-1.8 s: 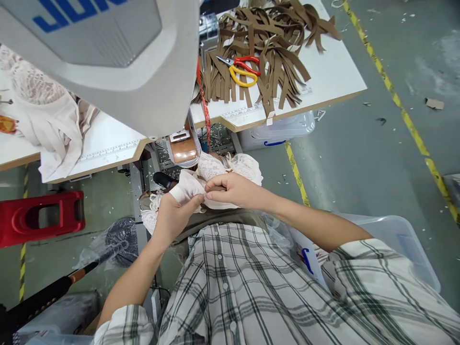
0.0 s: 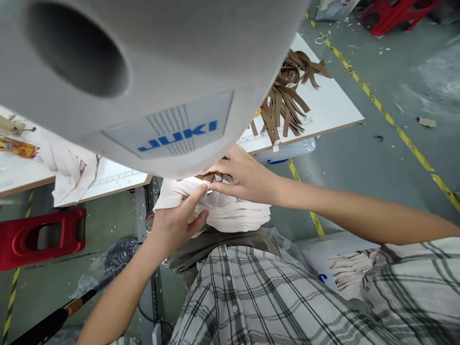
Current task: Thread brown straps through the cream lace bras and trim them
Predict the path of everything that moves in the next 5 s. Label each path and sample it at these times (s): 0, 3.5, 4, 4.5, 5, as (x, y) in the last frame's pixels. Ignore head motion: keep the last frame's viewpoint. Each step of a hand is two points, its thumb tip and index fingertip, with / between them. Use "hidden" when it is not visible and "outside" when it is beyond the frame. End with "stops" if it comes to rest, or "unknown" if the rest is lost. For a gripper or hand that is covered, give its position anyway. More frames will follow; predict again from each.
cream lace bra: (188, 194) (199, 198) (204, 195) (200, 189) (228, 214)
left hand: (202, 210)/(204, 185) (211, 200)/(196, 178) (214, 201)/(198, 175) (217, 204)/(184, 174) (240, 247)/(224, 214)

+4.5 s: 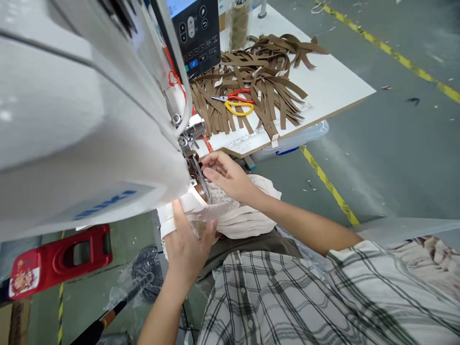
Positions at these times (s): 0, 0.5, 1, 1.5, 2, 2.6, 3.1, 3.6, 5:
cream lace bra: (193, 206) (225, 228) (223, 224) (217, 230) (216, 227) (214, 225) (213, 224) (212, 224) (210, 236)
red and yellow scissors: (236, 102) (236, 102) (236, 102) (236, 102) (236, 102) (236, 102) (236, 102) (236, 102) (250, 228)
left hand: (214, 218)/(175, 195) (243, 260)/(221, 228) (219, 229)/(220, 246) (212, 236)/(219, 246) (213, 236)/(218, 250) (216, 236)/(222, 238) (214, 236)/(220, 247) (216, 237)/(222, 242) (191, 235)/(199, 239)
right hand: (204, 171)/(203, 165) (228, 221)/(227, 226) (225, 231)/(228, 232) (218, 236)/(210, 230) (220, 233)/(219, 230) (220, 232)/(220, 231) (221, 234)/(222, 229) (222, 231)/(222, 231) (258, 243)/(247, 226)

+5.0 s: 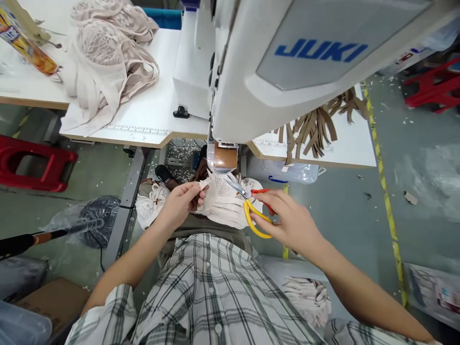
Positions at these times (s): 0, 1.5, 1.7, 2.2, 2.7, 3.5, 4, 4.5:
cream lace bra: (218, 195) (210, 198) (208, 197) (229, 190) (239, 190) (230, 210) (219, 187) (211, 166)
red and yellow scissors: (253, 204) (231, 212) (261, 206) (317, 78) (317, 101) stops
left hand: (202, 185)/(204, 194) (203, 188)/(202, 199) (199, 186)/(199, 195) (215, 188)/(213, 193) (226, 184)/(220, 190) (213, 218)/(227, 196) (229, 231)/(219, 181) (223, 190)/(225, 162)
right hand: (254, 217)/(251, 202) (233, 218)/(226, 204) (261, 206)/(257, 193) (314, 83)/(321, 72) (277, 132)/(276, 122) (242, 187)/(237, 198) (242, 169)/(237, 166) (240, 139)/(234, 138)

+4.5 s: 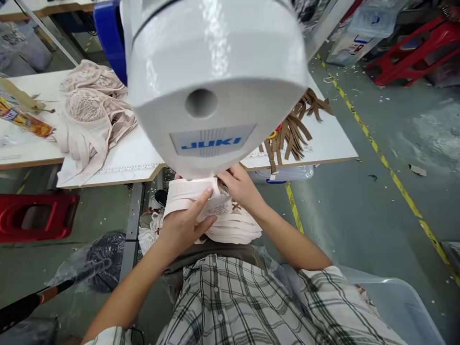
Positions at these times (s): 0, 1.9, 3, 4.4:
cream lace bra: (195, 197) (190, 197) (203, 200) (236, 223)
left hand: (212, 218)/(208, 191) (205, 210)/(200, 185) (205, 203)/(194, 183) (226, 239)/(239, 220)
right hand: (215, 169)/(211, 167) (210, 161)/(217, 163) (226, 194)/(228, 195) (231, 234)/(229, 236)

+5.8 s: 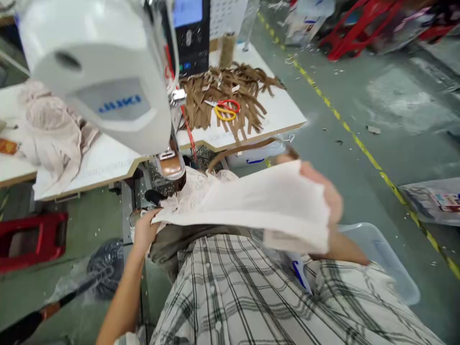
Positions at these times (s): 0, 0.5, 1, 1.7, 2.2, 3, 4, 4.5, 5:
cream lace bra: (234, 201) (233, 172) (191, 208) (188, 232) (263, 236) (209, 208) (215, 211) (234, 198) (219, 202)
brown strap: hidden hidden hidden (160, 218) (234, 162) (283, 170) (247, 180) (230, 185) (229, 190)
left hand: (163, 219)/(165, 214) (137, 194)/(143, 187) (135, 240)/(134, 245) (201, 256)/(194, 263) (255, 231)/(250, 237) (171, 212)/(171, 212) unknown

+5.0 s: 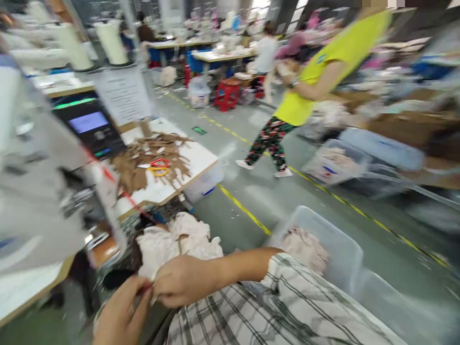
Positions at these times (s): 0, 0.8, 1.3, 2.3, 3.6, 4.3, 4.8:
cream lace bra: (169, 268) (146, 290) (147, 284) (138, 283) (131, 278) (133, 262) (137, 255)
brown strap: (180, 245) (149, 278) (151, 265) (134, 250) hidden hidden hidden
left hand: (152, 290)/(153, 290) (127, 288)/(133, 284) (128, 289)/(132, 285) (108, 276)/(112, 276) (91, 284)/(109, 265) (101, 272)/(102, 255) (101, 271)/(103, 260)
right hand: (158, 301)/(163, 299) (135, 290)/(135, 297) (139, 275)/(142, 281) (116, 266)/(121, 267) (118, 256)/(109, 256) unknown

